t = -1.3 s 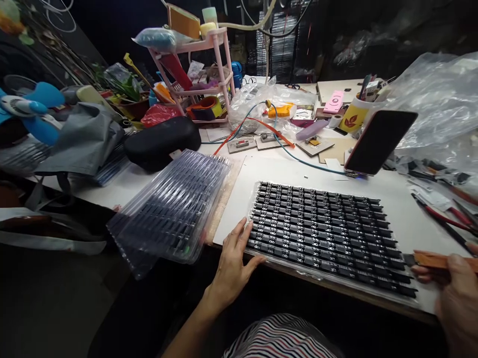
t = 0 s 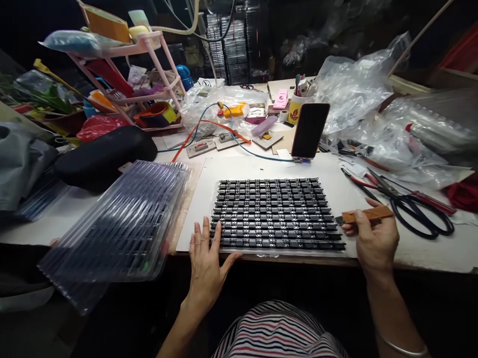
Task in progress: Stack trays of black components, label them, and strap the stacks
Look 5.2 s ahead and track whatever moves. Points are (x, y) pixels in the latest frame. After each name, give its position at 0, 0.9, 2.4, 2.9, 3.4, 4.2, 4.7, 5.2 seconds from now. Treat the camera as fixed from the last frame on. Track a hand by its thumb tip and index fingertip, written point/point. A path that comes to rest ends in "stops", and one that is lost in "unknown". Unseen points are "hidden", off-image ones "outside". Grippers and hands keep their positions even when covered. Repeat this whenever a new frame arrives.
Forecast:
orange utility knife: (366, 215) (363, 215) (380, 233) (360, 228) (360, 211) (354, 209) (362, 205) (361, 207)
tray of black components: (273, 214) (278, 212) (275, 221) (272, 209) (271, 208) stops
clear plastic tray: (119, 224) (119, 224) (119, 224) (119, 224) (119, 224) hidden hidden (110, 208)
left hand: (237, 249)/(220, 222) (246, 249)/(228, 218) (224, 254)/(204, 226) (219, 242)/(209, 220) (231, 242)/(217, 216) unknown
right hand: (355, 209)/(366, 199) (361, 211)/(366, 199) (364, 231)/(358, 229) (346, 223)/(344, 221) (349, 203)/(347, 200) (348, 207)/(343, 200) (360, 208)/(358, 197) (370, 201)/(372, 188)

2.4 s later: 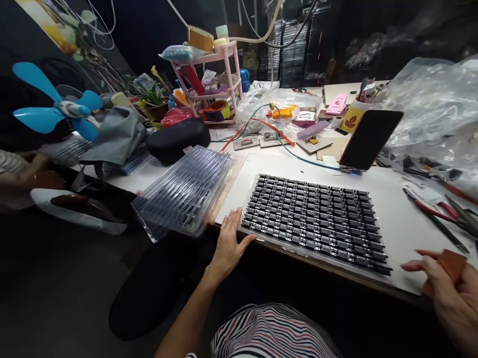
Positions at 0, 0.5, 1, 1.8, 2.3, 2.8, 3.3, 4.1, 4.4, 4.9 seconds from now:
orange utility knife: (447, 271) (416, 257) (421, 238) (411, 234) (424, 234) stops
tray of black components: (311, 219) (307, 210) (307, 206) (305, 204) (305, 204) (305, 204) (304, 212) (302, 212) (306, 215) (297, 213)
clear plastic tray: (185, 189) (185, 189) (185, 189) hidden hidden (179, 174) (303, 208) (302, 209) (306, 212) (297, 210)
left hand: (255, 234)/(243, 206) (252, 223)/(247, 202) (262, 227)/(255, 201) unknown
right hand: (421, 258)/(413, 256) (397, 242)/(394, 242) (407, 223)/(404, 221) (404, 227)/(398, 220) (421, 233)/(422, 222) (439, 226)/(446, 215) (373, 220)/(370, 211) (361, 210)/(350, 199) (343, 199)/(338, 198) (227, 166)/(224, 165)

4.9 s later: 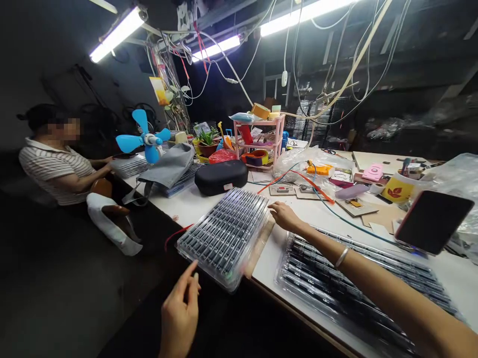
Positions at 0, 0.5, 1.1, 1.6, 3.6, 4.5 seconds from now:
tray of black components: (358, 290) (345, 278) outside outside hidden hidden
clear plastic tray: (358, 286) (346, 274) outside outside hidden hidden
left hand: (198, 280)/(197, 263) (294, 240)/(290, 231) (352, 277)/(346, 261) unknown
right hand: (271, 211)/(267, 209) (425, 299)/(416, 286) unknown

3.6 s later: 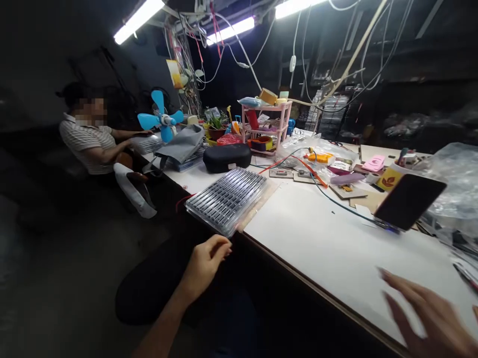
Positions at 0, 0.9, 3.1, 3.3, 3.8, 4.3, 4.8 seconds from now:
tray of black components: (228, 198) (224, 201) (329, 256) (329, 256) (329, 256) (345, 250) (340, 244)
clear plastic tray: hidden hidden (320, 195) (324, 207) (332, 232) (338, 252) (330, 247)
left hand: (231, 246)/(233, 248) (200, 211)/(191, 206) (331, 243)/(331, 243) unknown
right hand: (355, 279)/(351, 254) (256, 182)/(261, 182) unknown

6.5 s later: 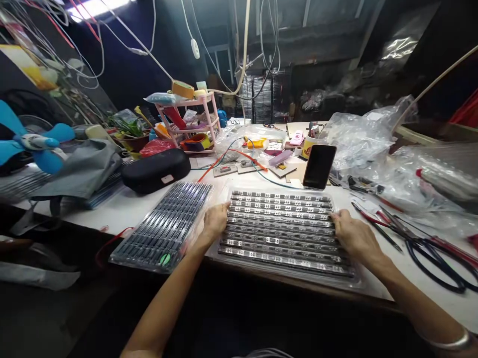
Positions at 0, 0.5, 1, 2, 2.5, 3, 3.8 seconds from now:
clear plastic tray: (282, 229) (284, 235) (285, 237) (286, 238) (288, 233) (284, 229) (279, 230)
left hand: (228, 200)/(227, 212) (229, 216)/(225, 210) (238, 201)/(239, 206) (243, 197)/(244, 202) (237, 223)/(234, 210) (246, 226)/(242, 210) (230, 222)/(233, 208)
right hand: (332, 212)/(336, 218) (333, 228)/(336, 229) (331, 225)/(335, 226) unknown

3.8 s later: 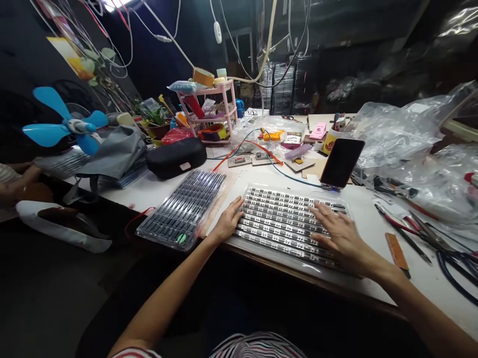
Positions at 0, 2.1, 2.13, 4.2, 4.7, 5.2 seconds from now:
clear plastic tray: (290, 224) hidden hidden hidden (310, 232) (294, 222)
left hand: (242, 210)/(245, 198) (245, 194)/(245, 186) (245, 194)/(245, 187) (245, 197)/(244, 188) (240, 195)/(241, 187) (248, 206)/(249, 195)

